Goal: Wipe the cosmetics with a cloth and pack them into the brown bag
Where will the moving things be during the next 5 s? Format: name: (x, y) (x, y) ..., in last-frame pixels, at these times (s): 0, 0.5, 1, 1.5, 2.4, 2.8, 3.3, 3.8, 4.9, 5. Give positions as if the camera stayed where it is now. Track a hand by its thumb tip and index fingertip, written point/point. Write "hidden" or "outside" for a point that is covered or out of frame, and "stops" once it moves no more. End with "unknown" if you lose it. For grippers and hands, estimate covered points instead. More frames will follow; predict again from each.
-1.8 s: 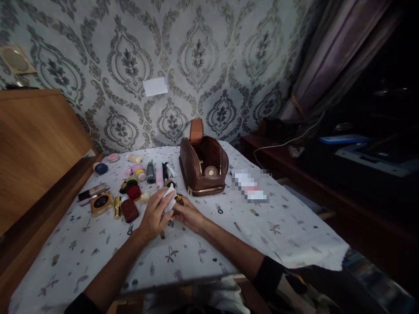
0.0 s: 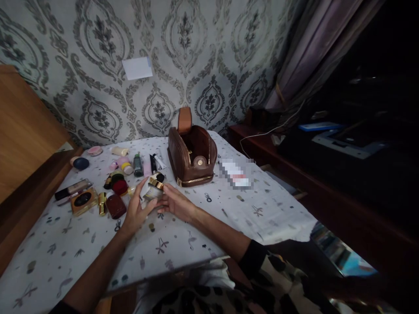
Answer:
white cloth: (147, 192) (147, 196) (148, 201) (148, 206) stops
right hand: (164, 187)/(158, 189) (163, 190)/(158, 183) (161, 193)/(157, 183) (160, 191)/(162, 189) (157, 199)/(158, 189) (157, 194)/(163, 192) (159, 193)/(159, 184) (157, 194)/(160, 184) (158, 193)/(159, 181) (158, 194)/(159, 180)

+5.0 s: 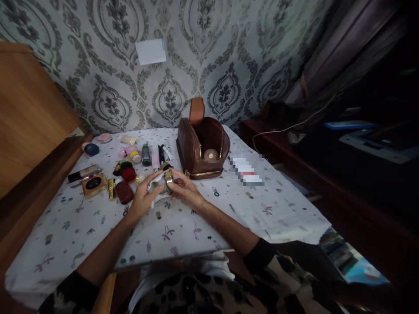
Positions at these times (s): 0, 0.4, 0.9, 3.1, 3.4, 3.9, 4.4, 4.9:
white cloth: (157, 195) (161, 183) (160, 185) (161, 202) (160, 201) (161, 202) (160, 197) (162, 199)
glass perfume bottle with gold cap: (164, 181) (167, 184) (173, 177) hidden hidden hidden hidden (204, 150)
left hand: (163, 185)/(163, 171) (161, 187)/(167, 178) (162, 186)/(165, 192) (162, 181)/(162, 187) stops
right hand: (168, 184)/(169, 170) (169, 179)/(173, 179) (178, 170)/(170, 179) (194, 149)/(197, 146) (196, 153)/(199, 149) (195, 152)/(198, 150) (201, 149)/(204, 153) (207, 176)/(204, 161)

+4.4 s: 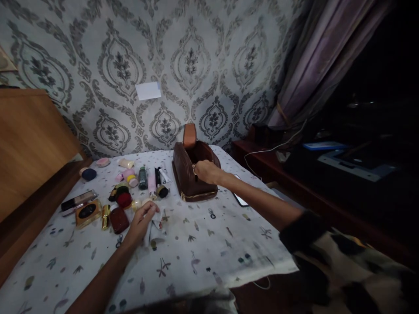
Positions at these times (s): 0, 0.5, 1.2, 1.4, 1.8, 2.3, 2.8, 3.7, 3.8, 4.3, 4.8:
white cloth: (154, 224) (156, 227) (147, 227) (137, 221) (86, 194) (86, 188) (86, 183) hidden hidden hidden hidden
left hand: (157, 207)/(157, 213) (159, 206)/(158, 213) (148, 204)/(150, 210) (136, 197)/(139, 203) (81, 180)/(83, 183) (64, 195)/(65, 196) (81, 183)/(84, 182) (129, 215)/(133, 215) (133, 215)/(137, 216) (134, 217)/(136, 217) (131, 204)/(134, 204)
right hand: (194, 173)/(197, 176) (201, 200)/(197, 184) (161, 214)/(156, 211) (150, 214)/(148, 214) (149, 218)/(146, 217) stops

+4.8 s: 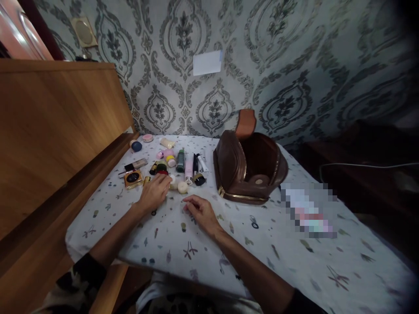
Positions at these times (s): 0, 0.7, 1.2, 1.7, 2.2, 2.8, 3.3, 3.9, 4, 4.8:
white cloth: hidden hidden hidden hidden (186, 196) (191, 200) (183, 207) (184, 194) (179, 187) (181, 206)
yellow and pink cosmetic bottle: (170, 160) hidden hidden (166, 149) (195, 196) (199, 191) (194, 193) (200, 188) (200, 189) (189, 198)
left hand: (170, 183)/(172, 183) (173, 165)/(176, 158) (175, 164)/(175, 159) (170, 156)/(166, 147) (192, 202)/(201, 189) (196, 187)/(202, 185) (188, 181)/(192, 182) (183, 190)/(184, 181) (178, 184)/(180, 177) (186, 187)/(184, 197)
right hand: (186, 204)/(182, 202) (188, 205)/(182, 204) (189, 206)/(182, 203) (188, 201)/(185, 200) (200, 191)/(192, 188) (198, 196)/(197, 189) (190, 198)/(195, 187) (196, 192)/(205, 182) (196, 191)/(205, 183) (182, 207)/(188, 190)

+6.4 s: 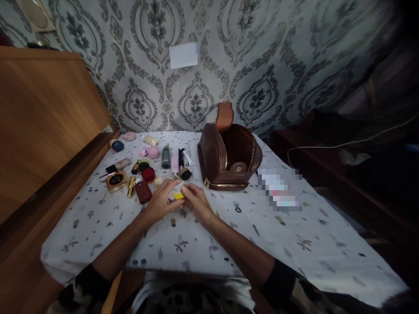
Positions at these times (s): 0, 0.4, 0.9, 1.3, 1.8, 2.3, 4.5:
white cloth: (174, 190) (167, 202) (173, 191) (231, 185) (230, 197) (227, 199) (229, 201)
yellow and pink cosmetic bottle: (177, 194) (173, 192) (199, 190) (253, 133) (235, 160) hidden (230, 169)
left hand: (183, 199)/(183, 182) (172, 185)/(176, 188) (178, 175)/(181, 174) (238, 182)/(235, 171) (232, 188)/(237, 173) (228, 192)/(234, 175) (231, 192)/(234, 176)
right hand: (182, 187)/(180, 191) (176, 194)/(176, 189) (199, 192)/(201, 184) (254, 135)/(256, 131) (238, 166)/(234, 159) (234, 169)/(227, 165) (213, 141)/(216, 140)

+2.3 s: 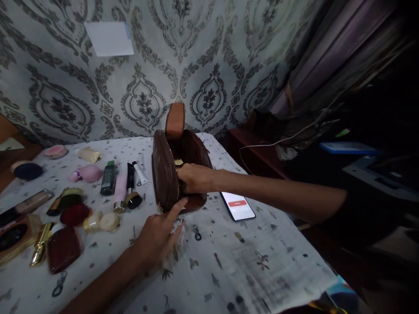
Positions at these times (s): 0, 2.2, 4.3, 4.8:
right hand: (186, 189)/(179, 182) (164, 152)/(168, 148) unknown

